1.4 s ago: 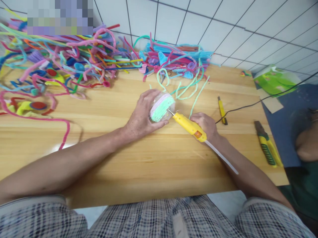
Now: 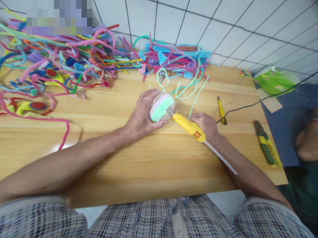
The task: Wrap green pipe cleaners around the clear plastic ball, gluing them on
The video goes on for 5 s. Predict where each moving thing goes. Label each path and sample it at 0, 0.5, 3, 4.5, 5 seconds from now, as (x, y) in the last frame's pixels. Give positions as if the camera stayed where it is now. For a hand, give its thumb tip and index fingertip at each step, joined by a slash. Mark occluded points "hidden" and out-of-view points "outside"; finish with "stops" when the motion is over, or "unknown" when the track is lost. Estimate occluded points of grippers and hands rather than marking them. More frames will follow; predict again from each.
yellow hot glue gun: (190, 127) (189, 127) (246, 85) stops
light green pipe cleaner: (197, 97) (197, 97) (197, 97) (243, 97) (210, 89)
right hand: (185, 124)/(185, 123) (185, 123)/(185, 123) (228, 109)/(236, 102) (181, 110)/(186, 108) (172, 102)/(177, 104)

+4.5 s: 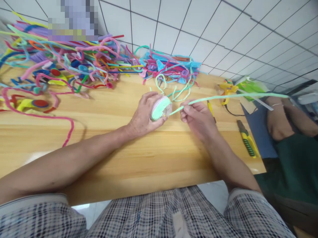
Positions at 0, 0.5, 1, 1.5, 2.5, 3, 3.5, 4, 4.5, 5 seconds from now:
light green pipe cleaner: (226, 97) (202, 91) (194, 96) (196, 96) (203, 94) (196, 92) (200, 91) (182, 95) (180, 104) (182, 109)
left hand: (163, 117)/(163, 97) (165, 119)/(164, 97) (163, 117)/(165, 98) (162, 114)/(165, 99) (164, 114)/(165, 100) (163, 113)/(165, 99) (163, 113)/(164, 99) (162, 113)/(162, 99) stops
right hand: (181, 107)/(184, 106) (172, 101)/(176, 103) (170, 101)/(175, 105) (166, 105)/(172, 106) (162, 108)/(169, 107) (169, 102)/(173, 105) (167, 105)/(172, 108) (173, 107)/(171, 100) (172, 106)/(167, 105) (171, 106)/(165, 106)

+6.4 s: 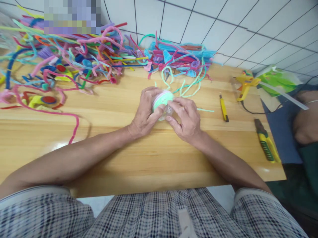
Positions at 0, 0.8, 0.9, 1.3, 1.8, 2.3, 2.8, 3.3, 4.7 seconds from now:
light green pipe cleaner: (199, 110) (199, 109) (199, 109) (202, 107) (199, 103) (192, 96) (192, 95) (191, 96) (191, 99)
left hand: (163, 108)/(164, 92) (161, 107)/(163, 92) (159, 105)/(163, 93) (167, 111)/(164, 91) (167, 113)/(166, 94) (166, 111)/(162, 98) (169, 114)/(166, 100) (166, 110)/(161, 98) (170, 105)/(160, 96)
right hand: (166, 118)/(166, 102) (165, 117)/(165, 102) (165, 117)/(165, 102) (168, 116)/(166, 103) (168, 119)/(166, 107) (174, 113)/(173, 101) (177, 107)/(172, 106) (174, 111)/(171, 103) (169, 119)/(167, 103)

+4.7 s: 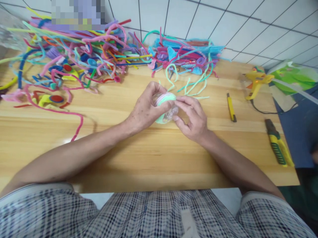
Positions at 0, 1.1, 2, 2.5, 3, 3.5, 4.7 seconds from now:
plastic ball wrapped in pipe cleaners: (167, 108) (170, 107) stops
light green pipe cleaner: (196, 98) (200, 99) (204, 99) (201, 96) (184, 104) (184, 102) (178, 116)
left hand: (174, 104)/(164, 94) (173, 108)/(168, 96) (176, 121)/(175, 96) (174, 118)/(177, 96) (176, 119)/(179, 97) (174, 121)/(178, 97) (175, 119)/(175, 95)
right hand: (173, 118)/(171, 102) (171, 117)/(175, 104) (171, 117)/(177, 104) (181, 109)/(179, 105) (179, 109)/(182, 103) (179, 110)/(181, 101) (173, 119)/(173, 115)

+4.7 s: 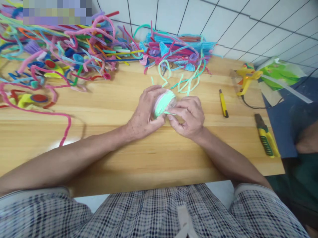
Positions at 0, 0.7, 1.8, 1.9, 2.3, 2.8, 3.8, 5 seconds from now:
light green pipe cleaner: (171, 113) (199, 85) (195, 80) (195, 80) (189, 83) (180, 85) (179, 85) (183, 88)
left hand: (168, 116)/(168, 92) (168, 118)/(170, 94) (167, 118)/(172, 95) (166, 117)/(173, 95) (171, 124)/(172, 94) (170, 124)/(172, 94) (169, 117)/(173, 95) (165, 111)/(169, 93)
right hand: (167, 117)/(166, 113) (171, 109)/(171, 104) (172, 109)/(173, 108) (172, 109)/(173, 108) (171, 109)/(173, 107) (170, 109)/(173, 108) (169, 110)/(173, 108) (172, 104)/(172, 102)

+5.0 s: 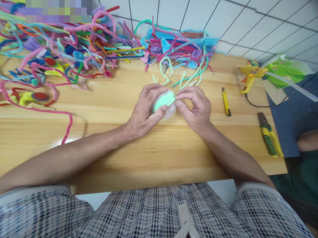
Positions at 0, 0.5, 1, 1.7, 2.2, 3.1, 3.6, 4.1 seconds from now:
light green pipe cleaner: (186, 86) (185, 87) (184, 87) (184, 85) (181, 84) (178, 88) (179, 89) (176, 94)
left hand: (167, 110)/(171, 91) (167, 108)/(171, 92) (167, 109)/(172, 93) (168, 108)/(172, 93) (167, 112)/(167, 86) stops
right hand: (174, 102)/(174, 101) (175, 100)/(173, 100) (175, 99)/(175, 100) (175, 101)/(174, 101) (171, 109)/(169, 97) (183, 102)/(183, 94) (241, 93)/(254, 93) (238, 73)/(246, 80)

